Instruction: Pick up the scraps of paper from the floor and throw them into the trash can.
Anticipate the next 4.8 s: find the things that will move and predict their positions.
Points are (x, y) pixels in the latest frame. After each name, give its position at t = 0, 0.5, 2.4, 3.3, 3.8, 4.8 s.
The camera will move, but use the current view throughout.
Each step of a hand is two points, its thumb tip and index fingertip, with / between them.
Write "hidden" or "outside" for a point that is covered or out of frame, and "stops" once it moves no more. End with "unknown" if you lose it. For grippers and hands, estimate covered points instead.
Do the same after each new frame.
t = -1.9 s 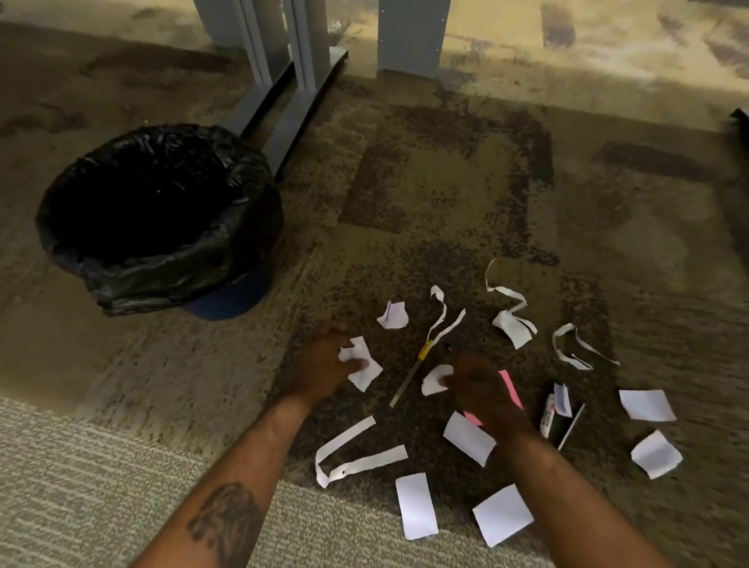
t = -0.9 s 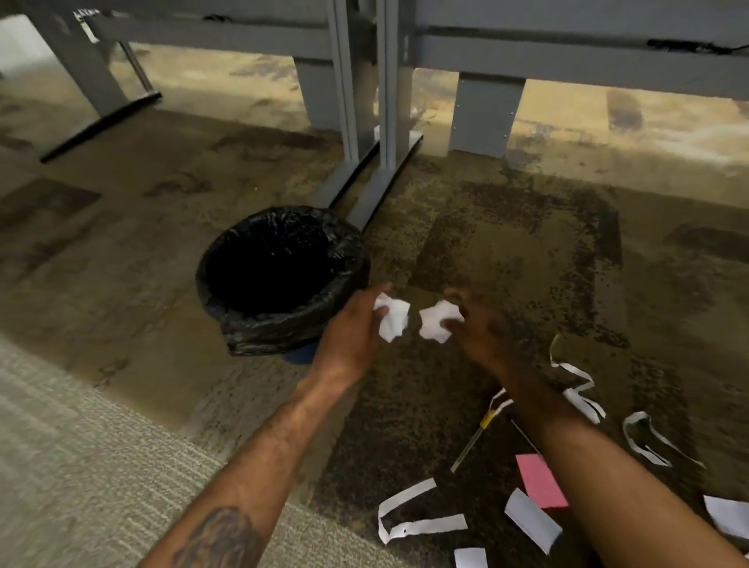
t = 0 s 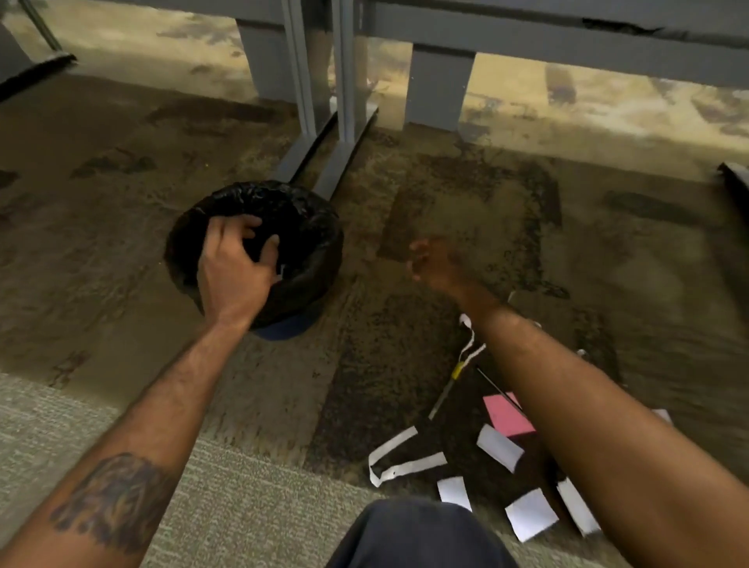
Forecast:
V-shaped paper strip: (396, 463) (422, 457) (417, 305) (257, 264) hidden hidden
white paper rectangle: (500, 447) (500, 447) (463, 293) hidden hidden hidden
twisted paper strip: (469, 340) (469, 340) (447, 279) hidden hidden hidden
left hand: (275, 237)/(256, 223) (424, 482)/(403, 426) (420, 310)/(424, 315) (245, 244)/(222, 211) (454, 256)/(456, 237) (529, 351)/(526, 330)
right hand: (413, 267)/(413, 252) (488, 427)/(494, 416) (458, 292)/(455, 268) (306, 225)/(317, 197) (526, 322)/(523, 304) (578, 377)/(573, 370)

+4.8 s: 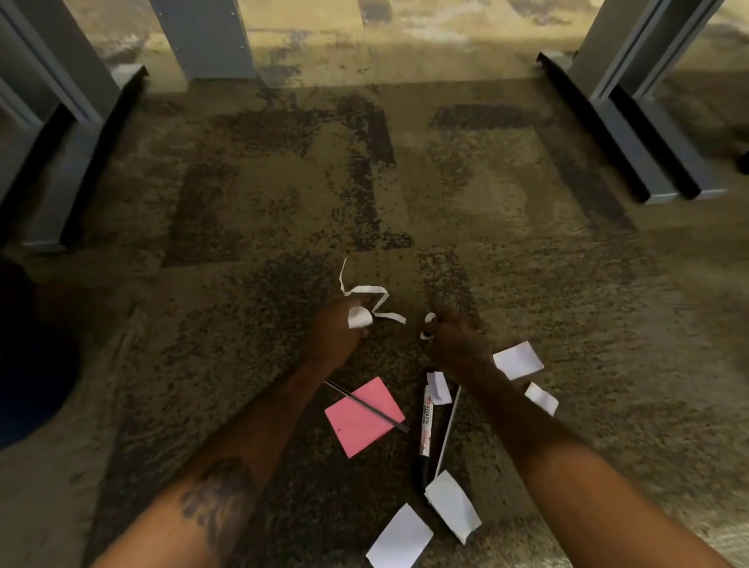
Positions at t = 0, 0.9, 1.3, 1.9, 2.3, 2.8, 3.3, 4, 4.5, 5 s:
paper scrap with zigzag tail: (362, 310) (348, 281) outside outside outside hidden hidden hidden hidden hidden
thin curled paper strip: (428, 326) (408, 310) (394, 300) outside outside hidden hidden hidden hidden hidden
white paper rectangle: (517, 360) (506, 367) (360, 281) outside outside hidden hidden hidden hidden hidden
creased square paper scrap: (542, 398) (542, 398) (542, 398) hidden hidden hidden (529, 412) (522, 399) (427, 525) (487, 488)
white paper rectangle: (399, 539) (399, 539) (399, 539) (399, 539) (399, 539) (399, 539) (399, 539) (407, 543) (441, 405) (454, 391)
curved white paper rectangle: (452, 506) (452, 506) (452, 506) (452, 506) (452, 506) (452, 506) (452, 506) (452, 506) (442, 490) (485, 464)
small folded paper scrap: (439, 388) (439, 388) (439, 388) (439, 388) (439, 388) (439, 388) (439, 388) (439, 388) (441, 383) (452, 377)
left hand: (364, 328)/(357, 302) (357, 290)/(346, 287) (152, 223)/(164, 221) outside outside outside (406, 464)/(400, 434) (405, 555)/(411, 496) (435, 404)/(428, 393) (454, 390)/(439, 377)
right hand: (428, 337)/(425, 328) (515, 357)/(520, 333) (365, 279)/(384, 262) outside outside (145, 270)/(141, 250) (539, 432)/(528, 412) (520, 421)/(538, 375) (433, 535)/(447, 506) (485, 479)/(492, 458)

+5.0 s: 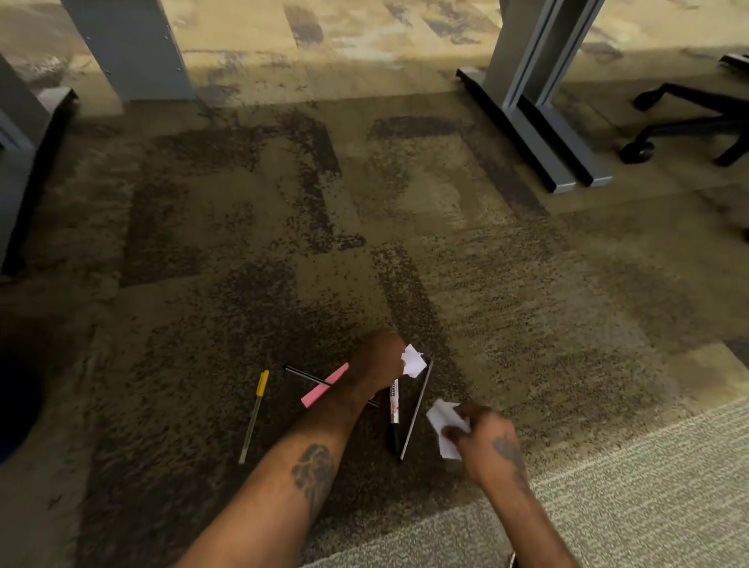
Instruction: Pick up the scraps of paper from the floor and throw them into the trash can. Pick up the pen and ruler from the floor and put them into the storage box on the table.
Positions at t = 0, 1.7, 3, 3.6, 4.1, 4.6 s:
creased square paper scrap: (449, 440) outside hidden hidden hidden hidden
white paper rectangle: (413, 363) outside hidden hidden hidden hidden
curved white paper rectangle: (445, 418) outside hidden hidden hidden hidden
small folded paper scrap: (411, 354) outside hidden hidden hidden hidden
yellow pen: (254, 416) (254, 416) (261, 390) (270, 367) (280, 347) (133, 324)
thin black pencil: (322, 382) hidden (321, 387) (348, 338) (424, 370) (423, 304)
thin silver-striped pencil: (417, 410) (417, 410) (417, 410) (417, 410) (416, 417) (434, 308)
left hand: (413, 362)/(400, 354) outside (273, 411)/(252, 415) (261, 385)/(262, 389) (267, 360)/(284, 366) (111, 347)/(133, 363)
right hand: (445, 428)/(449, 411) outside (334, 371)/(336, 361) (355, 350)/(361, 353) (410, 388)/(429, 397) (417, 297)/(412, 319)

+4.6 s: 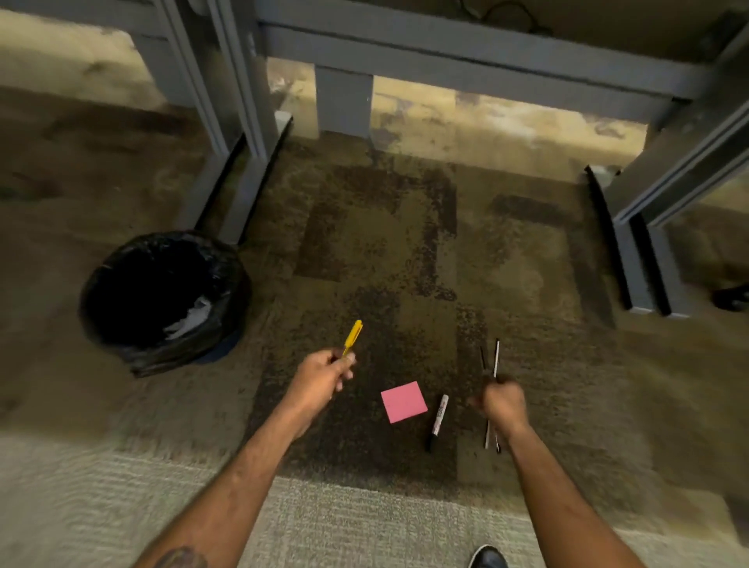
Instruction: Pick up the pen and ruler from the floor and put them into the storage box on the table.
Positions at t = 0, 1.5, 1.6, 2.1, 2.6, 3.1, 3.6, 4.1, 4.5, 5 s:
yellow pen: (350, 341) hidden hidden hidden hidden hidden outside outside outside outside
thin black pencil: (487, 384) hidden hidden hidden outside outside outside stops
thin silver-striped pencil: (493, 390) hidden hidden hidden outside outside outside stops

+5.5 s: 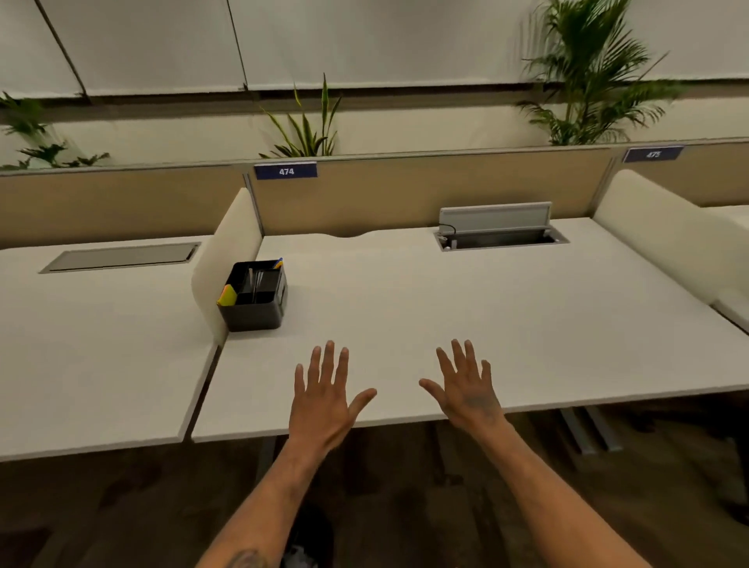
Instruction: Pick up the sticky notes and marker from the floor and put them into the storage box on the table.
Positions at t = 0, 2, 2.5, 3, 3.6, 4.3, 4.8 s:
pink sticky note pad: hidden outside outside outside (391, 493) (289, 357) (224, 283)
white marker with black cap: hidden outside outside outside (470, 500) (375, 351) (313, 283)
left hand: (370, 392)/(339, 346) outside outside outside (396, 508)/(386, 502) (291, 353)/(280, 345) (214, 280)/(222, 290)
right hand: (425, 381)/(442, 348) outside outside outside (462, 505)/(451, 485) (375, 366)/(363, 363) (321, 303)/(313, 297)

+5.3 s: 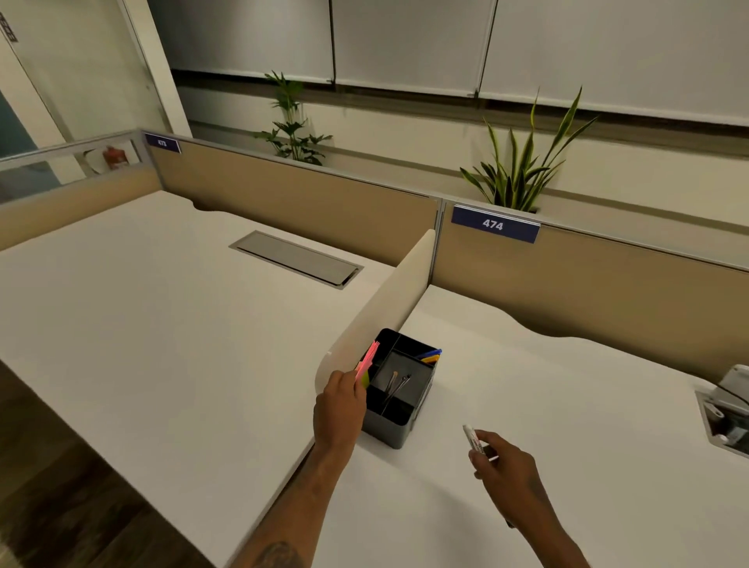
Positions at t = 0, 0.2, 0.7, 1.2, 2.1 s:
pink sticky note pad: (367, 361) (368, 368) (366, 377) stops
white marker with black cap: (476, 446) (482, 429) (448, 316) (397, 320) (406, 341)
left hand: (359, 381)/(356, 388) (361, 385)/(358, 388) (411, 420)/(383, 380) (410, 425)/(381, 395) (431, 483)/(399, 428)
right hand: (474, 454)/(466, 438) (478, 440)/(472, 423) (446, 311)/(451, 313) (400, 322)/(403, 320) (541, 460)/(552, 431)

